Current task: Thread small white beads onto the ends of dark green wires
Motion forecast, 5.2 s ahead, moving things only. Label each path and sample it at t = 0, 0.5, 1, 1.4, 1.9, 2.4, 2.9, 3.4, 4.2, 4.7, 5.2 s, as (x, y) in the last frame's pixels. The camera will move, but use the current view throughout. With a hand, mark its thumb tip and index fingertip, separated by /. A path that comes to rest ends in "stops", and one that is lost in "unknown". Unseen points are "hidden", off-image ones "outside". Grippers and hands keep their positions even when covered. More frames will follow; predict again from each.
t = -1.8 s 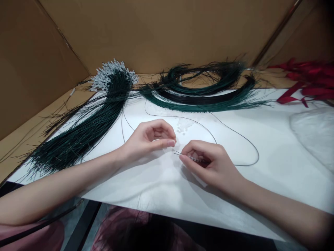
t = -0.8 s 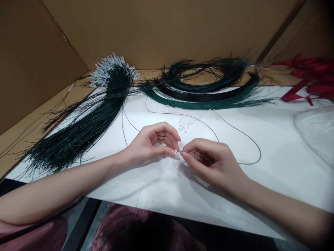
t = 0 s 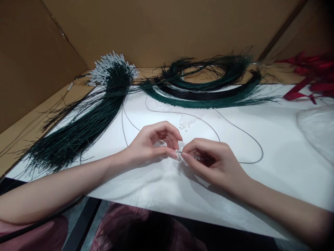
left hand: (179, 159)/(179, 141) (181, 160)/(180, 141) (181, 161)/(181, 143) (181, 161)/(182, 144) (180, 161)/(182, 143) (182, 161)/(182, 143) (179, 161)/(183, 144) (181, 161)/(183, 143) (184, 160)/(184, 144) stops
right hand: (183, 155)/(185, 162) (184, 157)/(185, 164) (184, 157)/(185, 165) (184, 158)/(185, 166) (184, 157)/(184, 165) (184, 157)/(184, 165) (185, 157)/(184, 165) (183, 157)/(184, 165) (186, 157)/(188, 163) (187, 155)/(191, 162) (190, 160)/(187, 158)

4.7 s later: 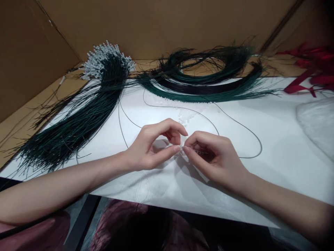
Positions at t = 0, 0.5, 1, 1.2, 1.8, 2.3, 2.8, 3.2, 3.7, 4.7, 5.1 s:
pinch of small white beads: hidden hidden (182, 121) (182, 121) (179, 143) (179, 146) (179, 147) (180, 148) (179, 148) (179, 148) (181, 146)
left hand: (184, 153)/(188, 138) (181, 151)/(186, 139) (179, 123)/(179, 121) (179, 122)/(180, 122) (180, 143)/(177, 137) (180, 148)/(178, 136) (182, 151)/(177, 137) (182, 150)/(178, 136) (183, 150)/(179, 137) (182, 153)/(178, 138) (184, 151)/(183, 138)
right hand: (187, 151)/(191, 157) (189, 155)/(186, 153) (185, 151)/(184, 157) (185, 150)/(181, 154) (185, 149)/(183, 154) (186, 147)/(186, 154) (186, 147)/(186, 154) (186, 147)/(186, 155) (185, 148)/(185, 155) (185, 150)/(184, 157) (188, 149)/(190, 155)

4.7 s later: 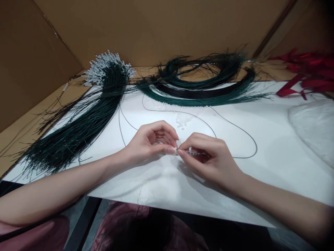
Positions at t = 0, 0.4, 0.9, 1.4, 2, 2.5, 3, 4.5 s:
pinch of small white beads: hidden hidden hidden hidden hidden hidden (183, 129) (175, 152)
left hand: (178, 155)/(175, 140) (180, 153)/(180, 141) (178, 148)/(181, 141) (177, 150)/(179, 143) (176, 148)/(176, 141) (178, 132)/(178, 128) (182, 129)/(182, 130) (177, 156)/(174, 142)
right hand: (181, 152)/(181, 159) (184, 151)/(186, 157) (184, 150)/(186, 155) (187, 152)/(183, 152) (181, 155)/(181, 153) (181, 152)/(180, 156) (182, 153)/(180, 157) (181, 152)/(181, 159)

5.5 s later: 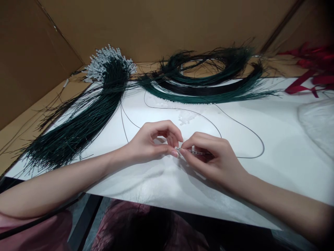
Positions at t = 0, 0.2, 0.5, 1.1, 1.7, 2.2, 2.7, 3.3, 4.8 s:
left hand: (181, 156)/(181, 143) (181, 157)/(181, 144) (183, 157)/(181, 143) (182, 157)/(183, 143) (185, 159)/(183, 143) (186, 159)/(184, 142) (185, 153)/(186, 138) (180, 150)/(185, 139) (179, 150)/(178, 142)
right hand: (185, 151)/(183, 158) (184, 152)/(183, 159) (184, 152)/(183, 159) (183, 152)/(182, 159) (187, 152)/(189, 159) (187, 151)/(187, 157) (187, 148)/(188, 152) (185, 152)/(189, 147) (188, 153)/(188, 156)

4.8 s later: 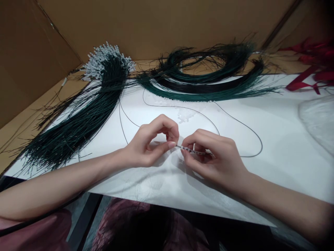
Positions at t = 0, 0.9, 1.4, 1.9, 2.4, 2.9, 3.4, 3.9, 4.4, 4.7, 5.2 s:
pinch of small white beads: hidden hidden (184, 124) (181, 122) (187, 127) (173, 145) (178, 146) stops
left hand: (178, 148)/(176, 139) (177, 147)/(179, 137) (181, 124)/(180, 124) (177, 121)/(177, 122) (184, 125)/(185, 130) (179, 146)/(173, 138) (181, 150)/(177, 135) stops

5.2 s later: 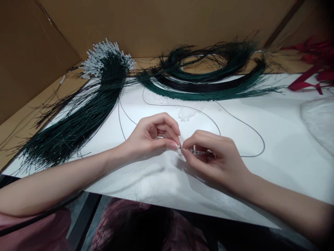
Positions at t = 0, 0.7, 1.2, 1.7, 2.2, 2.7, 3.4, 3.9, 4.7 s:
dark green wire strung with white beads: (199, 152) (199, 149) (197, 146) (197, 145) (195, 144) (197, 146) (197, 147) (197, 147) (201, 144)
pinch of small white beads: (178, 146) (179, 144) (180, 143) (182, 143) (180, 143) (179, 143) (180, 143) (178, 142) (183, 136)
left hand: (182, 151)/(176, 135) (181, 149)/(178, 135) (181, 145)/(181, 139) (183, 146)/(184, 139) (181, 144)/(185, 136) (179, 146)/(183, 133) (181, 148)/(183, 137) (179, 146)/(183, 134) (185, 133)/(179, 147)
right hand: (186, 151)/(187, 158) (184, 147)/(184, 153) (183, 145)/(188, 150) (183, 144)/(187, 148) (185, 145)/(183, 146) (186, 146)/(185, 150) (186, 147)/(186, 152) (185, 146)/(186, 151) (183, 143)/(184, 146)

